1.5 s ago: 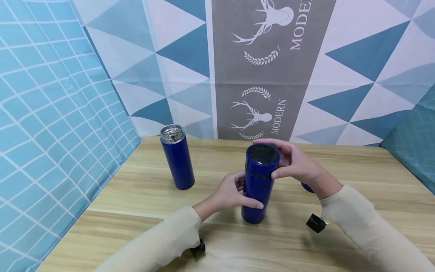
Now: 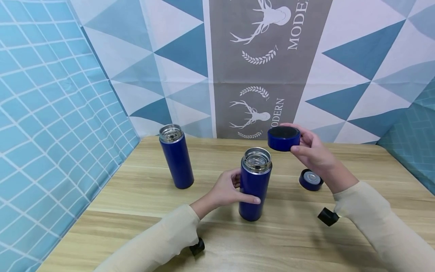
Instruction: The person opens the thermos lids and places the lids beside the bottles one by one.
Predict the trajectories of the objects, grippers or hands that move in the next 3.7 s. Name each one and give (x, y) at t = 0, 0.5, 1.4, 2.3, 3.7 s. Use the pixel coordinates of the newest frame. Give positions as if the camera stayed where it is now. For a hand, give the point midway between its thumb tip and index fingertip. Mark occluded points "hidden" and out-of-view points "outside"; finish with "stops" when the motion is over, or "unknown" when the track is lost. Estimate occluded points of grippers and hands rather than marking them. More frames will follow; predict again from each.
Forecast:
blue thermos bottle: (254, 187) (245, 180) (233, 160) (226, 150) (227, 150)
blue thermos lid with black top: (283, 138) (289, 141) (286, 152) (285, 159) (285, 176)
left hand: (254, 187) (245, 180) (232, 157) (225, 147) (224, 147)
right hand: (282, 136) (289, 137) (287, 150) (281, 156) (278, 174)

